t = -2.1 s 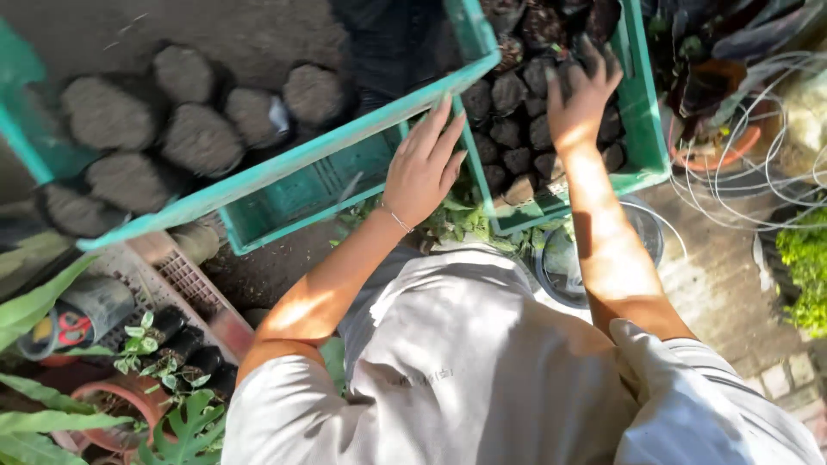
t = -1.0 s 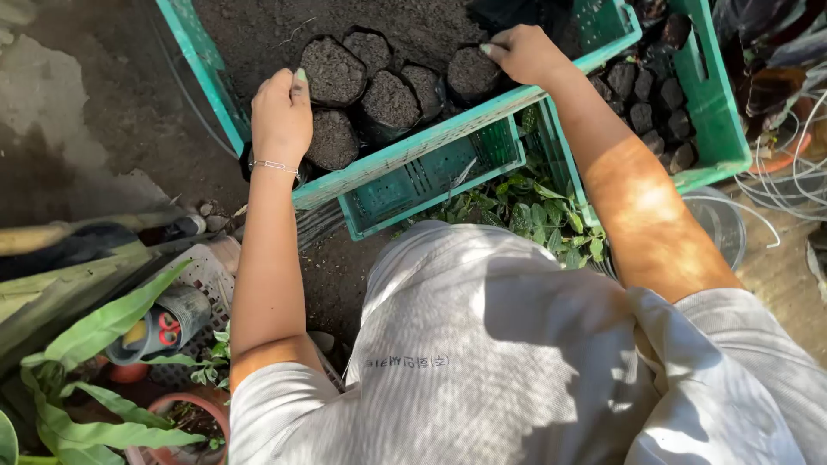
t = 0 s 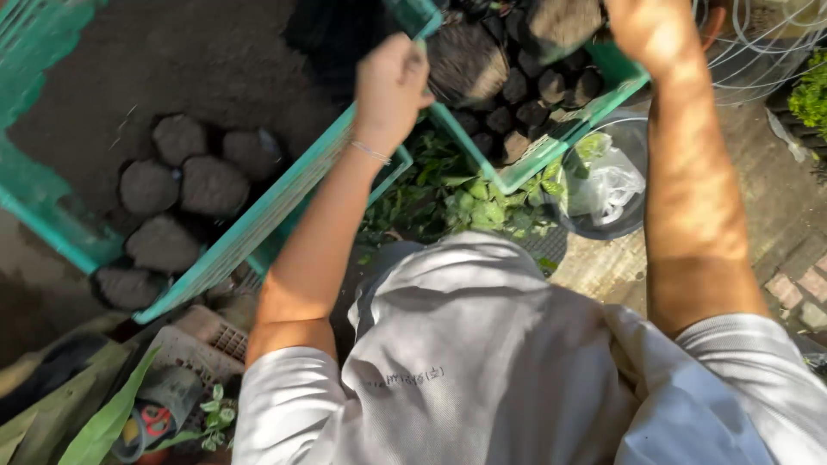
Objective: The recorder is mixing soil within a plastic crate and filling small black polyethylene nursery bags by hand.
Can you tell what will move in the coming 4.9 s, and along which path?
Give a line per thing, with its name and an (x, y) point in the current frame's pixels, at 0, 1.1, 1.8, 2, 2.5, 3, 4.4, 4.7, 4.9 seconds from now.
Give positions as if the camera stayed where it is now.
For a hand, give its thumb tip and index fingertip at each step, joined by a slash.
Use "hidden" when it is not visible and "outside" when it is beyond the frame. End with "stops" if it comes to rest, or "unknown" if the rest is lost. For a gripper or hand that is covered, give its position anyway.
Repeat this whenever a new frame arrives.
soil-filled black nursery bag: (463, 62) outside outside stops
soil-filled black nursery bag: (563, 23) outside outside stops
soil-filled black nursery bag: (164, 244) (164, 244) (164, 244) (164, 244) (164, 244) (164, 244) (172, 44) outside outside
soil-filled black nursery bag: (213, 187) (213, 187) (213, 187) (213, 187) (213, 187) (213, 187) outside outside outside
left hand: (426, 62)/(424, 70) (571, 26)/(567, 37) (604, 36)/(594, 51) (636, 63)/(620, 83) (485, 64)/(468, 80) (108, 65)/(72, 60) outside/(63, 16) outside outside
right hand: (609, 9)/(613, 16) (604, 5)/(600, 15) (621, 13)/(610, 23) (625, 41)/(618, 54) outside (284, 5)/outside outside outside outside

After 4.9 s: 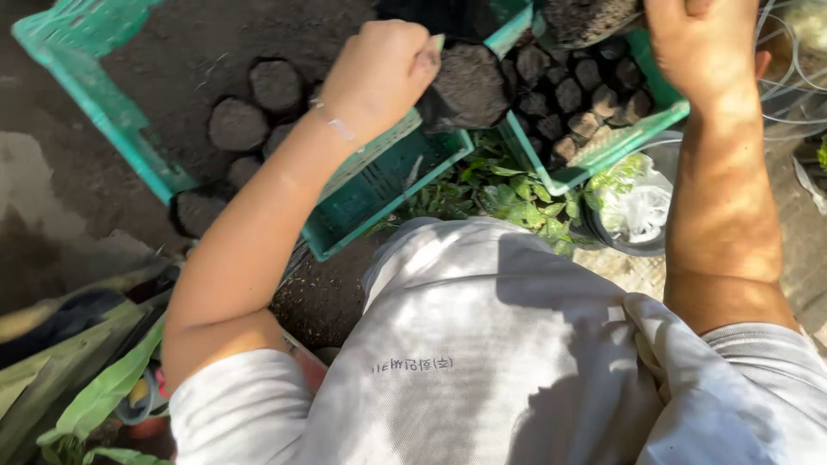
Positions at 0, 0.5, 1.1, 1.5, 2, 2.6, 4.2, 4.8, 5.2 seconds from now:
soil-filled black nursery bag: (465, 85) (615, 74) (566, 56) outside stops
soil-filled black nursery bag: (588, 17) (666, 58) (579, 61) outside stops
soil-filled black nursery bag: (275, 85) (275, 85) (275, 85) (275, 85) (275, 85) (275, 85) outside outside outside
soil-filled black nursery bag: (354, 188) (354, 188) (354, 188) (354, 188) (354, 188) (354, 188) outside outside outside
left hand: (438, 48)/(415, 62) (585, 82)/(575, 97) (562, 95)/(568, 103) (589, 89)/(590, 104) (565, 28)/(552, 39) outside outside outside outside
right hand: outside/(663, 13) (687, 56)/(690, 73) (595, 68)/(590, 82) (590, 70)/(586, 84) (626, 11)/(627, 27) outside outside outside outside

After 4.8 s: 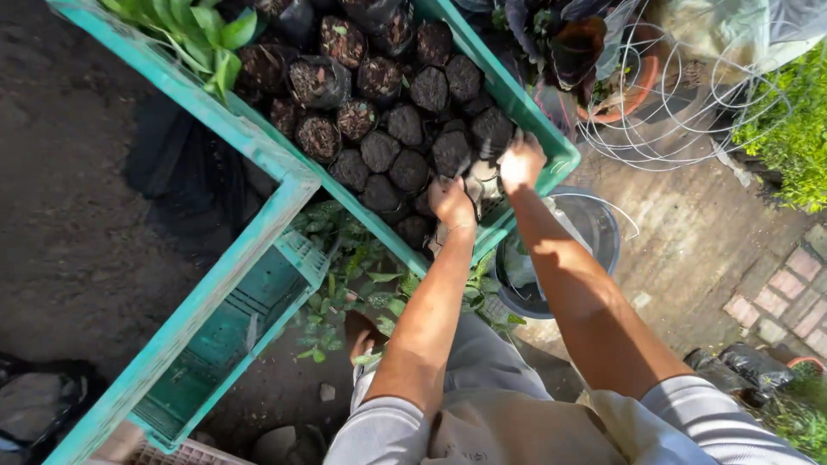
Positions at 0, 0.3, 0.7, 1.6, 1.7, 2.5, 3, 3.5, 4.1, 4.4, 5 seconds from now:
soil-filled black nursery bag: (451, 152) (434, 159) (369, 151) stops
soil-filled black nursery bag: (491, 132) (452, 135) (384, 125) stops
soil-filled black nursery bag: outside outside outside outside outside outside outside outside (391, 144) (405, 144) (351, 347)
soil-filled black nursery bag: outside outside outside outside outside outside (143, 450) (316, 258) (420, 110) (431, 125) (482, 174)
left hand: (452, 175)/(455, 176) (442, 176)/(446, 182) (446, 181)/(447, 188) outside outside outside outside (167, 359)/(173, 366) (401, 177)/(407, 182) (418, 179)/(422, 189) (415, 191)/(421, 203)
right hand: (519, 129)/(518, 138) (474, 134)/(474, 139) (487, 144)/(492, 157) outside/(125, 447) outside outside unknown

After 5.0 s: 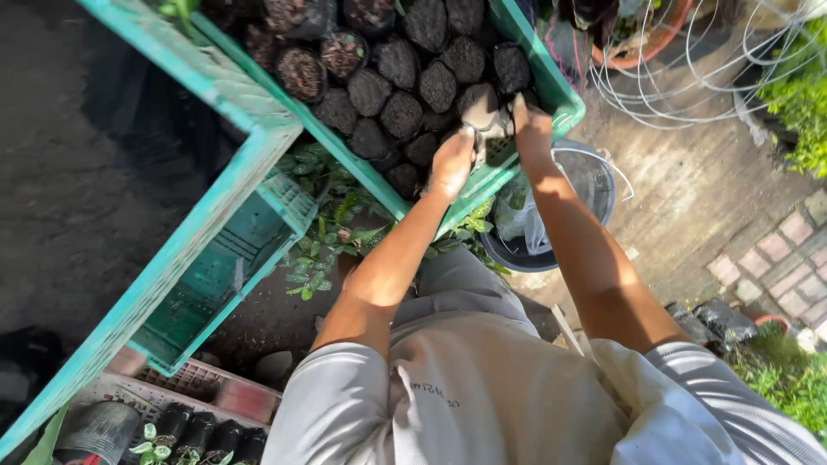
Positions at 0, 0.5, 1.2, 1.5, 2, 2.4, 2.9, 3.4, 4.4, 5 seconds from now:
soil-filled black nursery bag: outside outside outside outside outside (138, 220) (383, 72) (399, 100) hidden hidden
soil-filled black nursery bag: outside outside outside outside (186, 169) (312, 103) (421, 45) (420, 65) outside outside
left hand: (467, 134)/(468, 148) (374, 262)/(370, 252) outside outside outside (124, 187)/(122, 184) (365, 82)/(366, 94) (400, 118)/(398, 122) (78, 72)/(90, 78) outside
right hand: (517, 99)/(508, 111) (457, 147)/(455, 157) outside outside/(2, 246) unknown

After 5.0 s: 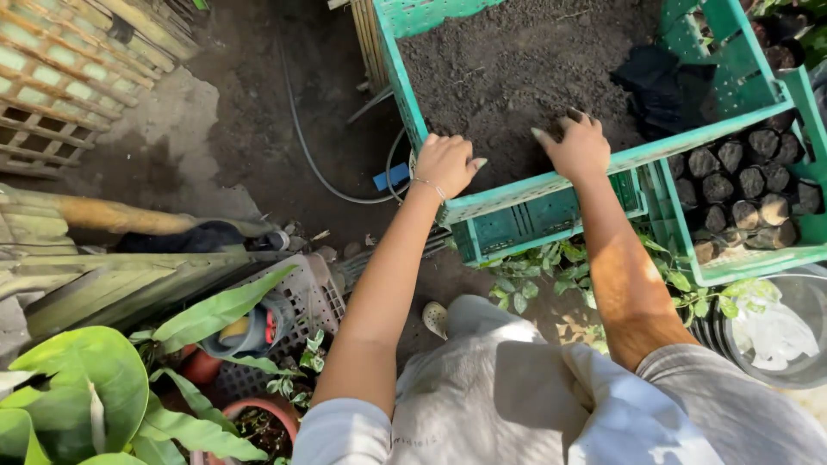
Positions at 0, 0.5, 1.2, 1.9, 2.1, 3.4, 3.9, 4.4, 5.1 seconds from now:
loose dark soil: (510, 84) (510, 84) (510, 84) (510, 84) (510, 84) (580, 76) (556, 99) (582, 93) (552, 104)
left hand: (481, 162)/(466, 161) (484, 191)/(475, 193) (552, 155)/(556, 156) (577, 13)/outside outside outside (586, 9)/(587, 3) (586, 13)/(587, 6) outside
right hand: (539, 136)/(564, 119) (568, 138)/(579, 136) (605, 171)/(620, 147) (650, 77)/(675, 81) (649, 92)/(676, 103) (645, 130)/(646, 127) (618, 111)/(621, 122) (565, 55)/(586, 68) (558, 172)/(620, 122)

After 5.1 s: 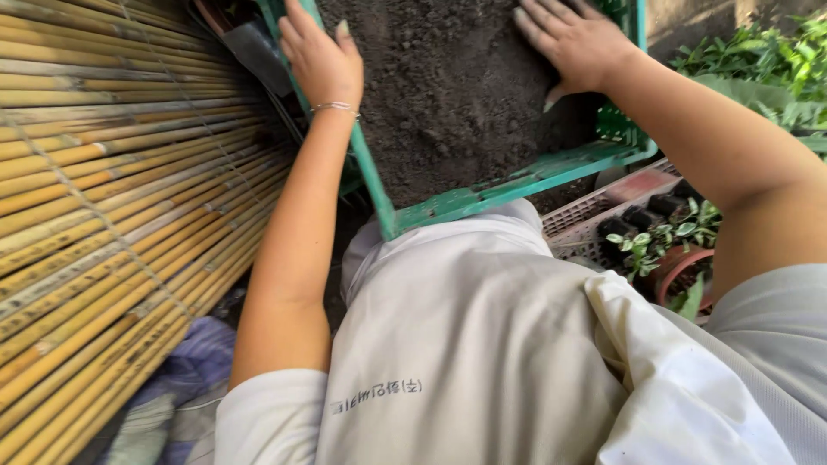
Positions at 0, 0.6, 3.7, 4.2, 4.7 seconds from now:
loose dark soil: (459, 90) (462, 108) (458, 104) (466, 101) (473, 97)
left hand: (341, 23)/outside (329, 48)/(316, 26) (325, 52)/(330, 52) (331, 45)/(328, 46) (452, 73)/(395, 14)
right hand: (549, 102)/(517, 9) (520, 79)/(495, 49) (501, 42)/(442, 40) unknown

